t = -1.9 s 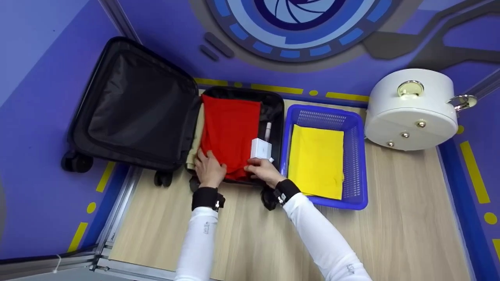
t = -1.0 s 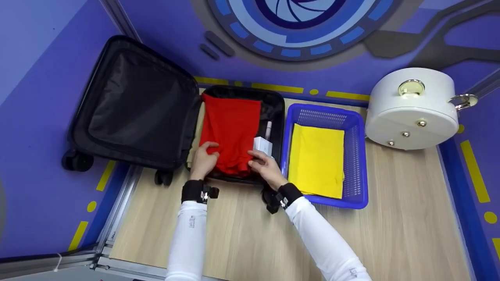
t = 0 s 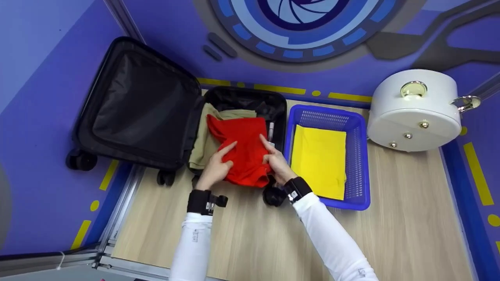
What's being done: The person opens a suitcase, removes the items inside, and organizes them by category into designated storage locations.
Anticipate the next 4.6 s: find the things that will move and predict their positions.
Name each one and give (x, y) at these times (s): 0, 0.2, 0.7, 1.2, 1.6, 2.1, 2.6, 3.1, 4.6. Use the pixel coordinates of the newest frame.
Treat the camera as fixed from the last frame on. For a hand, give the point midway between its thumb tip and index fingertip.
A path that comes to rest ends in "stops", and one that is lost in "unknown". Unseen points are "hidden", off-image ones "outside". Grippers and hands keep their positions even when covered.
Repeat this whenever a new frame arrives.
red folded cloth: (244, 149) (250, 147) (293, 141) (325, 147) (324, 154) stops
khaki folded cloth: (207, 139) (207, 139) (207, 139) (207, 139) (207, 139) (207, 139) (207, 139) (207, 139) (224, 136)
left hand: (237, 155) (240, 153) (277, 154) (311, 163) (306, 175) (315, 185) (315, 195) (291, 172) (217, 158)
right hand: (266, 151) (270, 149) (314, 146) (348, 154) (347, 162) (341, 171) (326, 188) (322, 168) (243, 160)

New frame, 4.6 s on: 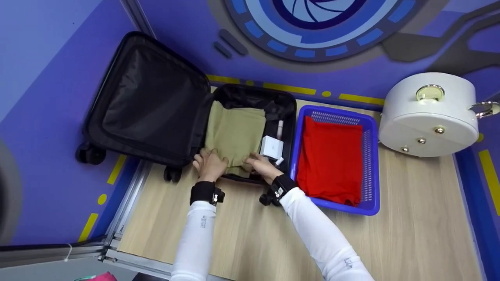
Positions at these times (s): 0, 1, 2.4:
khaki folded cloth: (235, 138) (236, 138) (251, 130)
left hand: (224, 156) (226, 153) (239, 140)
right hand: (250, 160) (251, 156) (276, 144)

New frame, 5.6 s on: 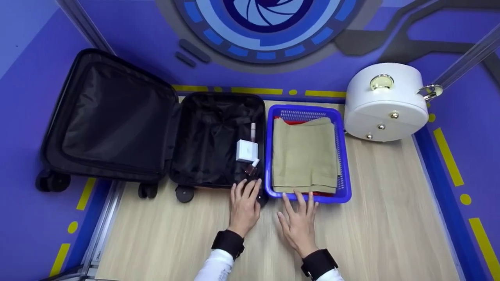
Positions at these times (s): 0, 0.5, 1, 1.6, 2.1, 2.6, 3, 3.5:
blue plastic basket: (308, 154) (305, 134) (305, 126) stops
right hand: (283, 205) (282, 183) (283, 174) (287, 174) (300, 167) (360, 129) (408, 96) (415, 91)

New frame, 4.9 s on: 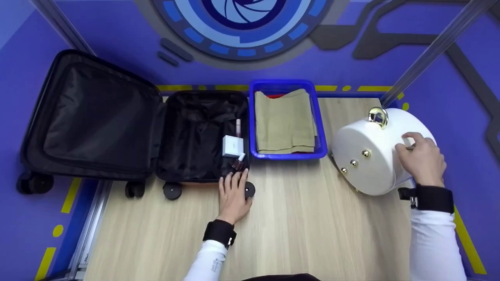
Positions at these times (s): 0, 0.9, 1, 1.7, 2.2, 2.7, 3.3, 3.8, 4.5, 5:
white round cosmetics organizer: (381, 151) (369, 174) (369, 174) (369, 173) (370, 172) (375, 170) stops
white top drawer with gold knob: (366, 154) (366, 154) (366, 154) (356, 179) (353, 180) (341, 192) stops
small white box: (233, 146) (233, 146) (233, 146) (233, 146) (233, 146) (233, 146) (233, 146) (233, 146) (238, 146) (237, 132)
left hand: (251, 186) (260, 181) (272, 179) (354, 183) (353, 185) (325, 202) (306, 180) (251, 137) (236, 147) (236, 137)
right hand: (403, 144) (388, 160) (381, 158) (376, 160) stops

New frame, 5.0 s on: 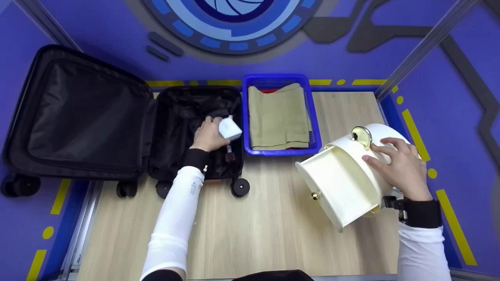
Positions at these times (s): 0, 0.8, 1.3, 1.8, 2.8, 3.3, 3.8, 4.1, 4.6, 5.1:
white top drawer with gold knob: (336, 188) (336, 188) (336, 188) (336, 188) (338, 187) (346, 179) (350, 176) stops
small white box: (230, 129) (324, 156) (350, 181) (344, 181) (339, 180) hidden hidden hidden hidden hidden
left hand: (229, 134) (320, 160) (347, 185) (343, 180) (320, 197) (344, 184) (351, 181) (344, 183) (341, 186) (326, 197)

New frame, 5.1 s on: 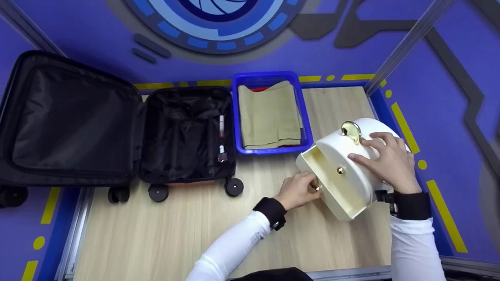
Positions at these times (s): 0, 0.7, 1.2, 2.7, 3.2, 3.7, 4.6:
dark nail polish bottle with white cap: (222, 154) (222, 154) hidden (238, 132) (301, 148) (307, 162) (319, 189)
left hand: (319, 193) (303, 195) (248, 144) (245, 139) (308, 151) (322, 190) (324, 181)

